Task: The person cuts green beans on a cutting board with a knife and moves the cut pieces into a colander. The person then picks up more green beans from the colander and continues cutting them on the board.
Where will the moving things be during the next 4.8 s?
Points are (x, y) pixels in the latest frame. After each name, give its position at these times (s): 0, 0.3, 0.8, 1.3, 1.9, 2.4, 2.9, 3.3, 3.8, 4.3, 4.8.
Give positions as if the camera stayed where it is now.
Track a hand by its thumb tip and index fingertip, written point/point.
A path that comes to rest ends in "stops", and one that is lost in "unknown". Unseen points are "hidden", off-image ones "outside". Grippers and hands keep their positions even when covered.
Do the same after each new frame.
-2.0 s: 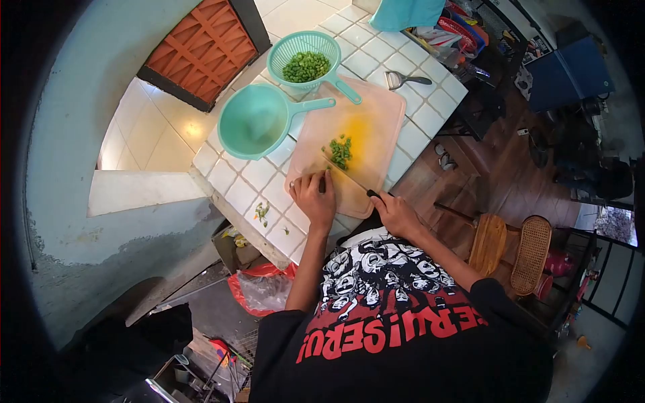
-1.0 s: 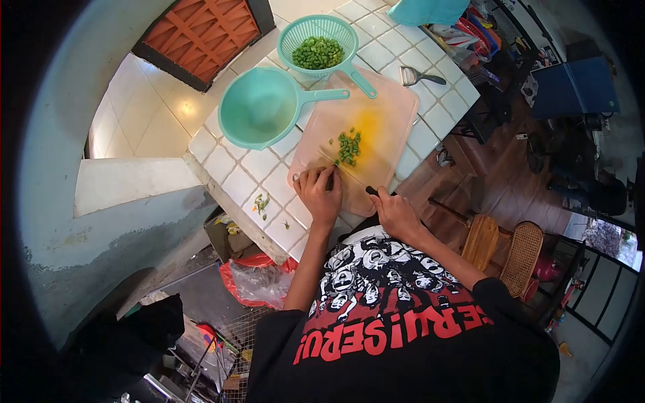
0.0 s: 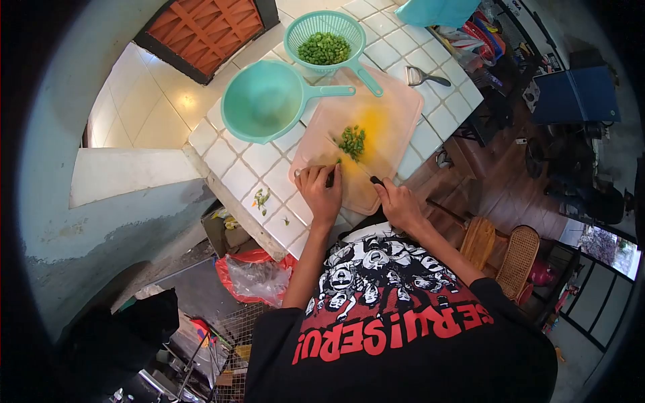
black-handled kitchen knife: (366, 173) (362, 183) (372, 183) (373, 185) (356, 178) (363, 183) (367, 184) (364, 181) (356, 177) (369, 178) (365, 178)
right hand: (376, 186)/(384, 191) (375, 196)/(382, 199) (381, 197)/(390, 202) (383, 197)/(388, 203) (368, 191)/(377, 194) (376, 195)/(384, 199) (378, 196)/(381, 197) (375, 193)/(378, 195) (365, 188)/(373, 189) (379, 190)/(386, 194) (376, 190)/(380, 194)

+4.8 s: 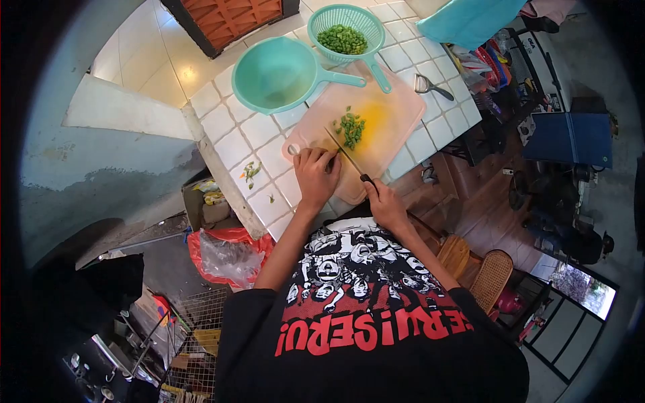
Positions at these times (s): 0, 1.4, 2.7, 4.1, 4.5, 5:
black-handled kitchen knife: (358, 169) (369, 183) (358, 168) (356, 165) (359, 169) (367, 182)
right hand: (367, 183)/(370, 189) (378, 194)/(384, 201) (366, 181)/(367, 190) (364, 179)/(366, 184) (367, 183)/(368, 190) (374, 193)/(377, 199)

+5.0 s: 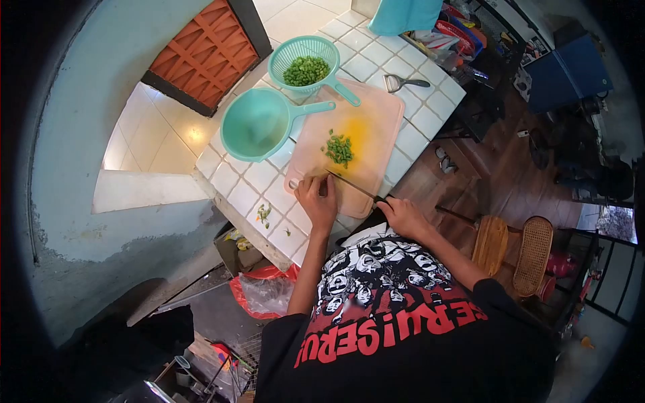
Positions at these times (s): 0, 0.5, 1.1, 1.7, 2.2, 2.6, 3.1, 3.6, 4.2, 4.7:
black-handled kitchen knife: (368, 193) (396, 158) (381, 119) (374, 120) (378, 95) (398, 96) stops
pile of chopped green beans: (339, 149) (339, 149) (339, 149) (339, 149) (338, 144) (336, 149) (335, 157) (353, 156) (320, 65) (305, 50)
left hand: (331, 178)/(327, 176) (327, 176)/(323, 170) (337, 175)/(322, 164) (337, 173)/(322, 169) (338, 142)/(316, 141) (323, 179)/(308, 175) (327, 178)/(313, 175) (328, 177)/(314, 174) (335, 166)/(320, 165) (373, 129)/(343, 118)
right hand: (377, 202)/(384, 206) (405, 175)/(409, 182) (402, 128)/(402, 115) (372, 128)/(361, 116) (387, 111)/(379, 101) (340, 151)/(325, 136) (341, 165)/(328, 161) (349, 165)/(354, 156) (301, 48)/(312, 61) (295, 37)/(298, 49)

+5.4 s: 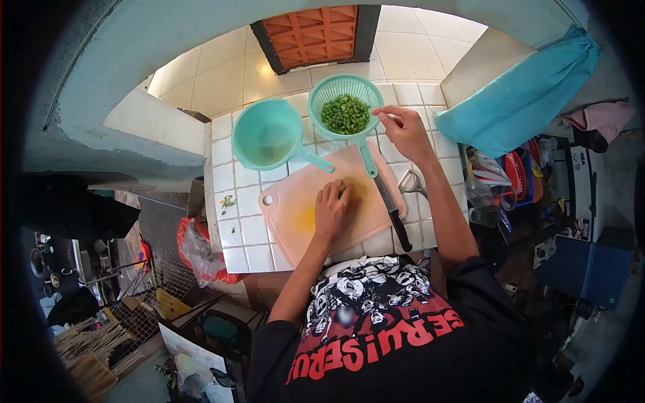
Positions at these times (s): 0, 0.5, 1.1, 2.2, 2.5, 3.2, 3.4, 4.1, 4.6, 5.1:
small handful of chopped green beans: (342, 193) (335, 205) (336, 205) (352, 114) (359, 123) hidden hidden hidden hidden hidden
left hand: (354, 198)/(351, 186) (348, 214)/(342, 193) (348, 208)/(338, 213) (366, 104)/(355, 114) (345, 112)/(338, 117) (327, 221)/(320, 200) (327, 220)/(324, 208) (329, 231)/(332, 221) (326, 190)/(326, 184) (338, 156)/(336, 148)
right hand: (379, 115)/(373, 115) (363, 162)/(370, 159) (369, 178)/(378, 176) (370, 182)/(377, 181) (379, 174)/(383, 173) (353, 198)/(343, 180) (351, 201)/(342, 188) (340, 219)/(331, 214) (372, 122)/(368, 114) (403, 189)/(400, 186)

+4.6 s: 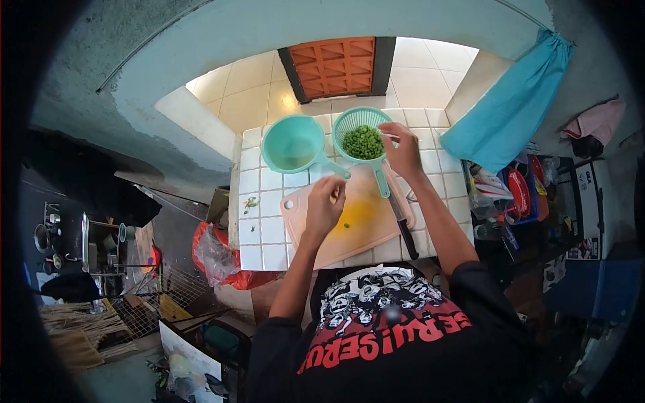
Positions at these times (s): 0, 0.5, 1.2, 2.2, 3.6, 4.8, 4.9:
green bean end scraps: (250, 204) (250, 204) (250, 204) (250, 204) (247, 222) (258, 253) (256, 253)
left hand: (342, 190)/(343, 185) (355, 159)/(353, 153) (351, 194)/(351, 186) (257, 243)/(249, 239) (235, 225)/(240, 220) (240, 242)/(254, 238) (238, 243)/(252, 239)
right hand: (383, 133)/(380, 127) (410, 194)/(407, 192) (404, 198)/(402, 195) (346, 210)/(340, 206) (264, 213)/(260, 212) (248, 230)/(245, 224) (251, 228)/(248, 224)

